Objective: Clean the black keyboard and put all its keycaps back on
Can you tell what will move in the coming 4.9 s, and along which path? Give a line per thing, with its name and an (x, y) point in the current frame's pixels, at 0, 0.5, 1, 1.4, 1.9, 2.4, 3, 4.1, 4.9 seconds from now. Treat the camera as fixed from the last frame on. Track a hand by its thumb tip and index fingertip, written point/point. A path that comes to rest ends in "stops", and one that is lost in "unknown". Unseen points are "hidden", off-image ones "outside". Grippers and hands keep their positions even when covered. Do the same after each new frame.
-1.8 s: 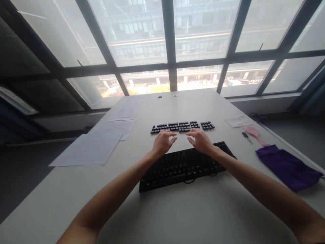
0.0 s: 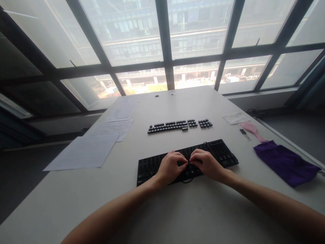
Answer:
wide black keycap: (185, 129) (185, 129) (185, 129) (185, 129) (186, 129) (187, 134) (197, 157) (198, 160) (199, 161)
left hand: (187, 164)/(189, 165) (188, 164)/(189, 168) (190, 167)/(189, 170) (188, 158)/(188, 158) (183, 130)/(183, 130) (185, 134)/(186, 135) (194, 159)/(197, 161) (195, 161)/(197, 164) (197, 166)/(197, 166)
right hand: (191, 161)/(190, 164) (192, 161)/(191, 166) (193, 165)/(194, 169) (196, 157)/(194, 159) (189, 128)/(187, 129) (190, 133)/(188, 135) (201, 157)/(199, 160) (201, 159)/(200, 165) (202, 162)/(204, 166)

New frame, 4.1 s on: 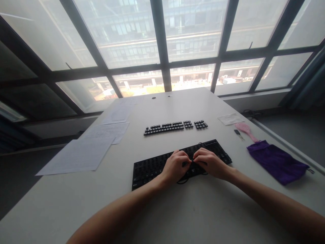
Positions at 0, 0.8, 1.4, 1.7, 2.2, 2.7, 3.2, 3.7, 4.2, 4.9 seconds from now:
black keyboard: (182, 165) (182, 165) (182, 165) (182, 165) (182, 165) (182, 165) (172, 166) stops
small black keycap: hidden hidden hidden hidden hidden hidden hidden hidden (198, 127) (205, 155)
small black keycap: hidden hidden hidden hidden hidden hidden hidden hidden (200, 127) (210, 154)
left hand: (190, 163)/(191, 165) (192, 167)/(192, 167) (188, 164)/(191, 161) (190, 168)/(192, 164) (190, 169)/(191, 165) (195, 173)/(194, 161) (184, 175)/(186, 166) (197, 128)/(197, 126) (198, 128)/(199, 130) (203, 157)/(206, 157)
right hand: (196, 160)/(195, 166) (197, 163)/(199, 167) (199, 160)/(197, 162) (197, 163)/(199, 166) (198, 162)/(197, 163) (207, 149)/(206, 152) (209, 149)/(208, 150) (203, 126)/(202, 127) (201, 127)/(200, 130) (212, 155)/(210, 156)

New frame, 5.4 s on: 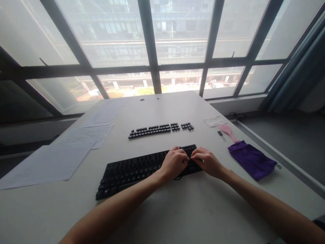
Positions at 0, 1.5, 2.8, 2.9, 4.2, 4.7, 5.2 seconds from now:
small black keycap: hidden (189, 129) (196, 157) (196, 158) hidden hidden hidden
long black keycap: hidden (192, 128) (199, 153) stops
left hand: (187, 161)/(190, 162) (190, 129)/(191, 132) (195, 158)/(197, 160) (196, 159)/(197, 160) (196, 158)/(197, 161) (198, 159)/(198, 162) (199, 159)/(199, 163)
right hand: (194, 158)/(192, 163) (193, 129)/(190, 130) (200, 155)/(200, 155) (200, 155)/(200, 156) (201, 156)/(199, 155) (201, 157)/(199, 157) (200, 157)/(199, 159)

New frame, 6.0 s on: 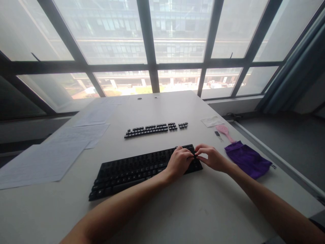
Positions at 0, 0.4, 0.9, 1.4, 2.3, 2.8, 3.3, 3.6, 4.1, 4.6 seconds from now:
left hand: (193, 159)/(194, 158) (194, 158)/(195, 160) (194, 158)/(195, 164) (194, 158)/(194, 164) (194, 159)/(194, 163) (194, 160)/(194, 163) (168, 150)/(172, 150) (116, 168)/(121, 166) (99, 196)/(103, 184) (118, 143)/(120, 140)
right hand: (197, 157)/(196, 158) (197, 157)/(196, 158) (197, 158)/(196, 158) (197, 157)/(196, 158) (197, 157)/(196, 159) (197, 158)/(198, 160) (201, 149)/(199, 151) (185, 166)/(180, 166) (160, 185)/(153, 185) (133, 139)/(132, 140)

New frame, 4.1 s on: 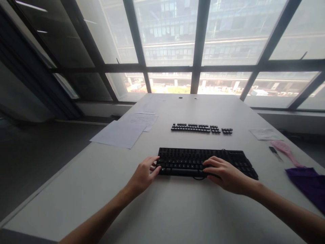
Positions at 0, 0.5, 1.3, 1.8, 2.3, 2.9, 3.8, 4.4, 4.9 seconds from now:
medium-width black keycap: (173, 130) (173, 130) (162, 135) (155, 150) (159, 155) (160, 158) (160, 158) hidden hidden
small black keycap: hidden hidden hidden (171, 132) (166, 147) (165, 158) (165, 159) hidden hidden
left hand: (160, 167)/(161, 159) (168, 131)/(169, 129) (162, 136)/(162, 136) (156, 152)/(156, 151) (161, 157)/(162, 156) (159, 160)/(163, 160) (161, 159)/(163, 162) (178, 130)/(179, 129) (178, 131)/(180, 131)
right hand: (209, 178)/(202, 175) (181, 131)/(179, 131) (173, 131)/(174, 133) (172, 132)/(171, 132) (168, 146)/(166, 146) (167, 159)/(165, 159) (165, 162)/(165, 164) (183, 129)/(181, 130) (181, 129)/(180, 133)

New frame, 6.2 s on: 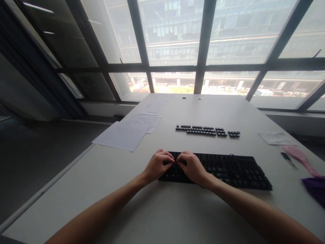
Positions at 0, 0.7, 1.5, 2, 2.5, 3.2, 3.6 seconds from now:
small black keycap: hidden hidden hidden (189, 132) (188, 131) (183, 160) (183, 162)
small black keycap: hidden hidden hidden (191, 132) (190, 131) (187, 159) (186, 161)
left hand: (173, 162)/(175, 163) (173, 164)/(176, 165) (175, 167)/(177, 165) (183, 134)/(185, 133) (188, 131)/(189, 134) (182, 161)/(184, 162) (182, 162)/(184, 163)
right hand: (179, 163)/(177, 163) (178, 163)/(178, 167) (178, 165)/(178, 170) (194, 132)/(192, 133) (191, 131)/(190, 135) (189, 161)/(187, 162) (188, 163)/(186, 165)

